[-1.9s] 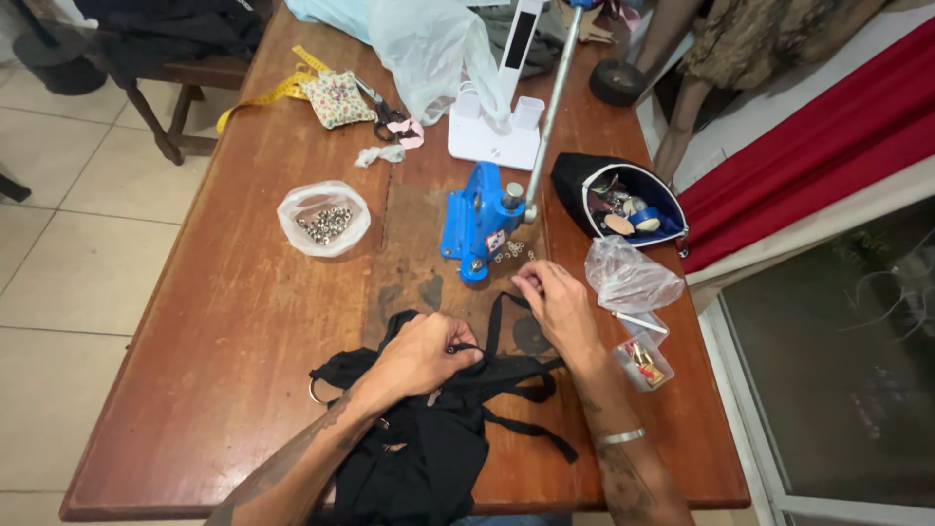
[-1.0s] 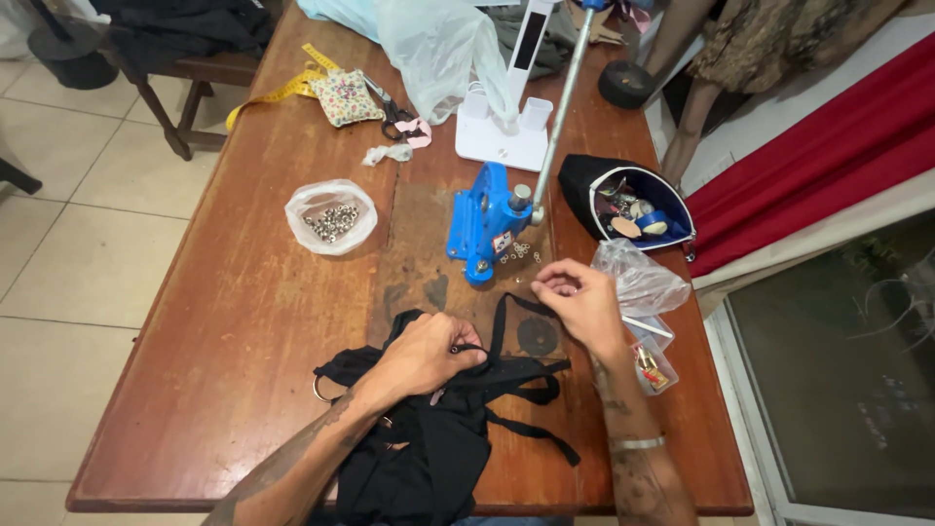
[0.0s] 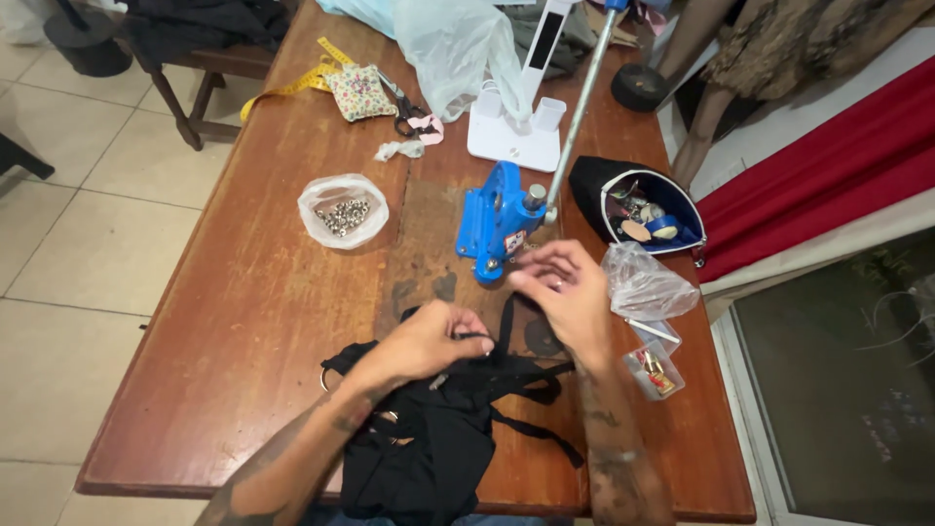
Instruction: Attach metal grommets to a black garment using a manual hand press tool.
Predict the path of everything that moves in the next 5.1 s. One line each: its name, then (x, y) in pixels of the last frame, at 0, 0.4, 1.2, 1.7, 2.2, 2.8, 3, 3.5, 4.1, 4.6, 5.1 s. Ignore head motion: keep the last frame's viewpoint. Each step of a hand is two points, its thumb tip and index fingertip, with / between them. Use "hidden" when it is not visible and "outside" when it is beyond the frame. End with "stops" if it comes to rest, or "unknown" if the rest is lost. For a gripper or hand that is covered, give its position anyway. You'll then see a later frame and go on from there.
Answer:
black garment with straps: (427, 427) (429, 417) (429, 405) (428, 407) (429, 405) (428, 404) (429, 409) (430, 405) (426, 406) stops
small metal washer ring: hidden hidden hidden hidden hidden hidden (545, 259) (545, 259) (560, 247) (494, 266) hidden
left hand: (490, 350)/(487, 346) (479, 311)/(478, 309) (482, 257)/(476, 269) (483, 257)/(475, 272) (486, 262)/(475, 268) (488, 272)/(491, 258) stops
right hand: (506, 280)/(530, 259) (492, 322)/(487, 331) (505, 266)/(505, 275) (500, 265)/(504, 272) (500, 267)/(505, 275) (525, 267)/(535, 260) (574, 254)/(582, 249) (556, 266)/(562, 262) (559, 253)/(560, 250) (498, 263)/(503, 265) (494, 266)/(506, 268)

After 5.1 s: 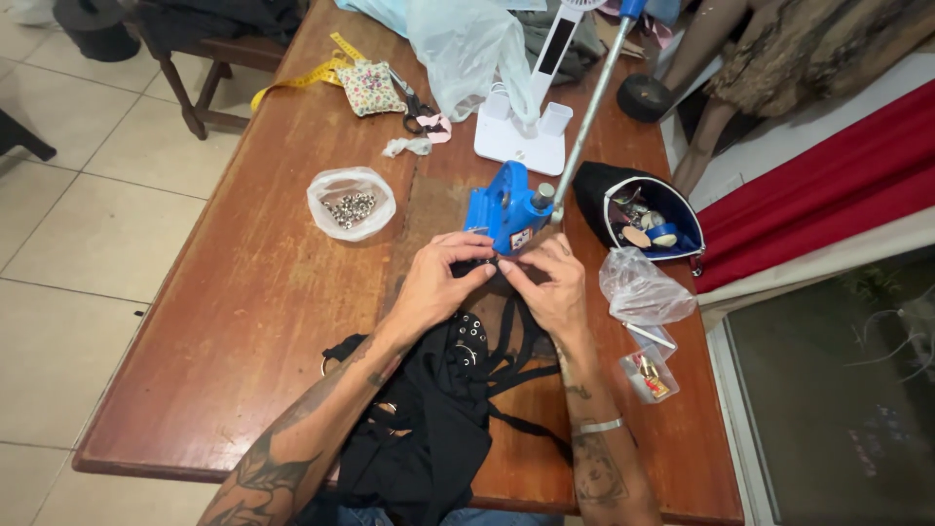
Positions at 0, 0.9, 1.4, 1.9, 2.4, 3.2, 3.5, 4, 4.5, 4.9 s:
blue-handled hand press lever: (593, 102) (593, 102) (593, 102) (593, 102) (593, 102) (608, 100) (603, 220) (550, 330) (605, 217) (597, 95)
right hand: (499, 260)/(510, 263) (498, 267)/(516, 265) (499, 267)/(516, 264) (498, 266)/(516, 267) (502, 271)/(518, 265) outside (753, 203)/(674, 236) (560, 455)/(525, 455) (737, 217)/(668, 250) (653, 11)/outside

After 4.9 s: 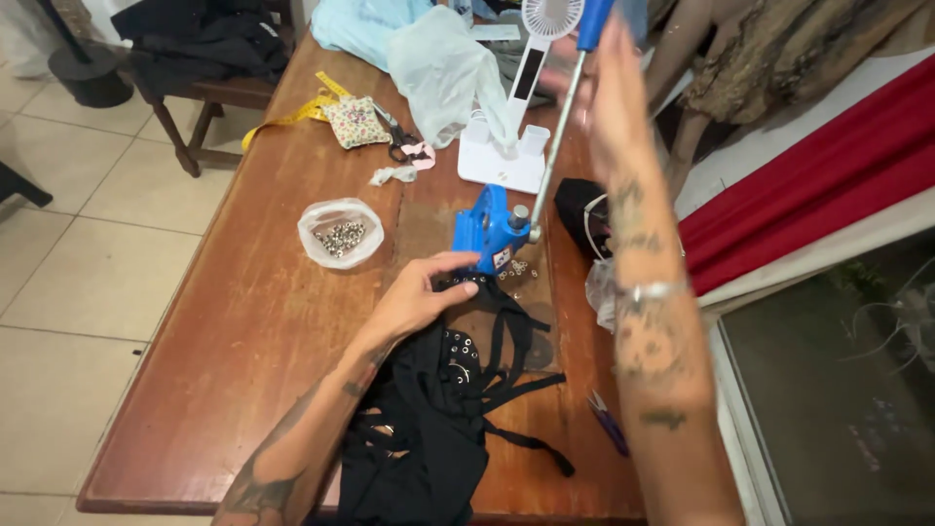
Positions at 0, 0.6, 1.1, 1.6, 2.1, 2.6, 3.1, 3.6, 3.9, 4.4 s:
small metal grommet: hidden hidden hidden (521, 293) (520, 297) (485, 279) (480, 283) (483, 283) (483, 283) hidden
left hand: (473, 287)/(481, 261) (469, 268)/(456, 289) (476, 275)/(470, 285) (454, 383)/(447, 374) (454, 379)/(445, 370) (459, 348)/(453, 344) (459, 334)/(457, 333) (471, 327)/(473, 326) (475, 300)/(472, 309) (478, 276)/(472, 287)
right hand: (606, 43)/(591, 25) (486, 279)/(485, 286) (491, 285)/(498, 284) (494, 409)/(488, 377) (517, 304)/(517, 290) (492, 274)/(498, 279) (481, 278)/(491, 286) (473, 339)/(471, 329) (492, 319)/(489, 318) (489, 278)/(493, 279)

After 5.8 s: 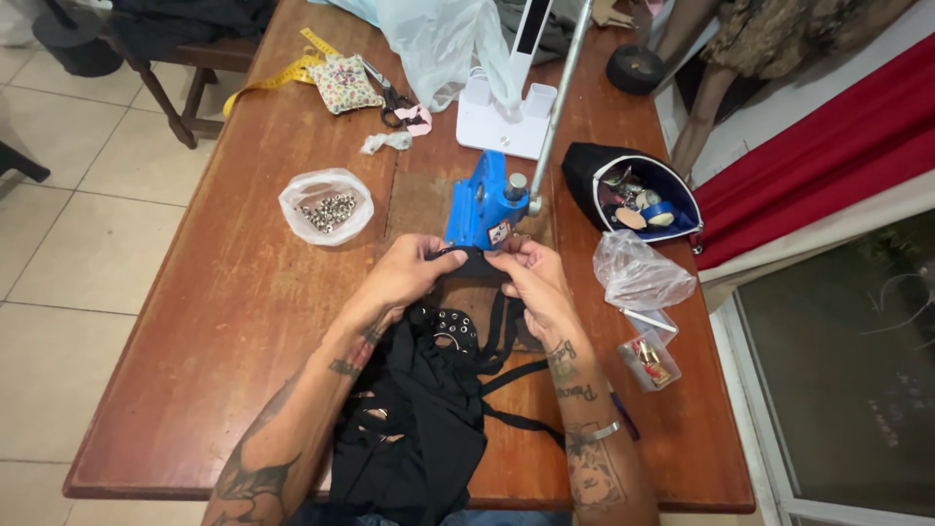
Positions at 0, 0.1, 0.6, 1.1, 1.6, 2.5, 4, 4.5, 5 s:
left hand: (465, 257)/(454, 271) (468, 257)/(455, 272) (480, 255)/(485, 242) (477, 266)/(481, 250) (474, 263)/(482, 250) (479, 265)/(479, 252) stops
right hand: (482, 253)/(491, 249) (484, 254)/(492, 249) (487, 257)/(495, 251) (485, 258)/(496, 253) (490, 264)/(484, 255) (527, 252)/(534, 234) (487, 254)/(492, 259) (486, 259)/(496, 262) (480, 264)/(502, 264)

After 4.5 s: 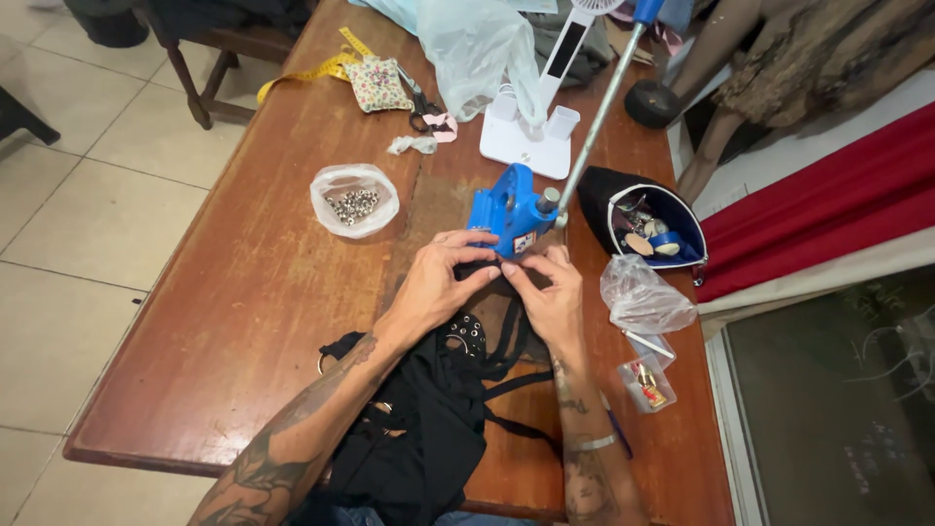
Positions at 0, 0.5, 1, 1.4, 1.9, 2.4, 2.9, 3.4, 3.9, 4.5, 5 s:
black garment with straps: (421, 405) (419, 406) (422, 408) (427, 405) (416, 441) (409, 352) (406, 343) (407, 356) (405, 351) (439, 392) (431, 370)
blue-handled hand press lever: (605, 107) (605, 107) (605, 107) (601, 111) (686, 298) (594, 323) (574, 328) (561, 351) (565, 344) (628, 152) (624, 108)
left hand: (495, 274)/(499, 260) (496, 278)/(499, 261) (503, 245)/(510, 200) outside (768, 323)/(761, 329) (674, 459)/(612, 454) (629, 488)/(567, 470) outside/(544, 504) (616, 523)/(565, 499) (799, 5)/outside (532, 109)/(528, 69)
right hand: (505, 268)/(514, 272) (499, 272)/(519, 274) (498, 272)/(515, 271) (499, 263)/(509, 262) (482, 265)/(496, 266) (476, 251)/(498, 255) (497, 259)/(525, 269) (502, 261)/(520, 261) (499, 260)/(517, 257) (491, 263)/(512, 260) (498, 263)/(516, 264)

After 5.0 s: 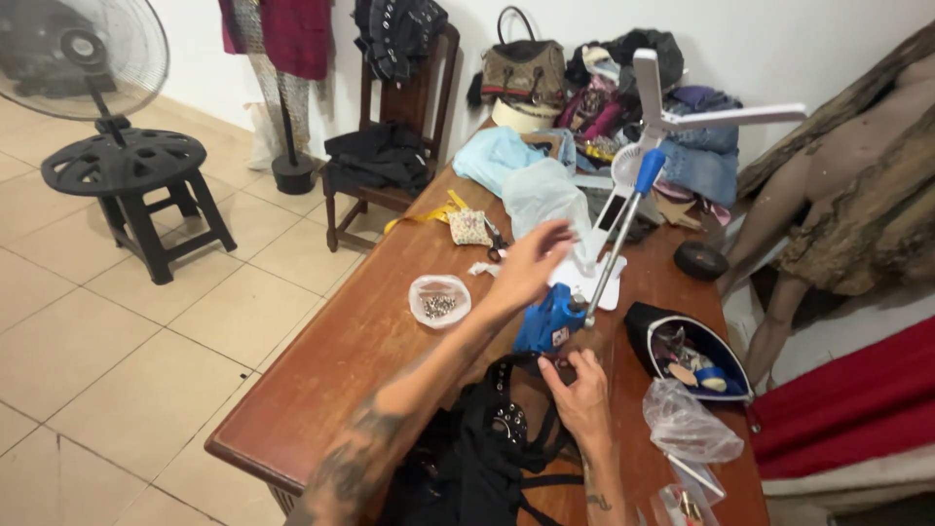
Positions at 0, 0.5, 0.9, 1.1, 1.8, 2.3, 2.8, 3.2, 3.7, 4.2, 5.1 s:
black garment with straps: (475, 453) (461, 485) (467, 474) (464, 470) (467, 474) (469, 474) (467, 480) (461, 499) (461, 502) (465, 501) (463, 494)
left hand: (568, 243)/(568, 219) (513, 345)/(514, 344) (529, 356)/(519, 367) (531, 350)/(524, 356) (529, 371)/(522, 363) (540, 378)/(542, 375) (532, 411)/(529, 410) (522, 444)/(518, 434) (504, 451)/(508, 443) stops
right hand: (542, 363)/(559, 368) (564, 372)/(565, 366) (553, 367)/(551, 367) (550, 356)/(549, 353) (550, 380)/(559, 371) (552, 389)/(560, 377) (541, 416)/(550, 396) (556, 419)/(554, 410) (436, 313)/(430, 303) (447, 305)/(440, 300) (545, 384)/(552, 379)

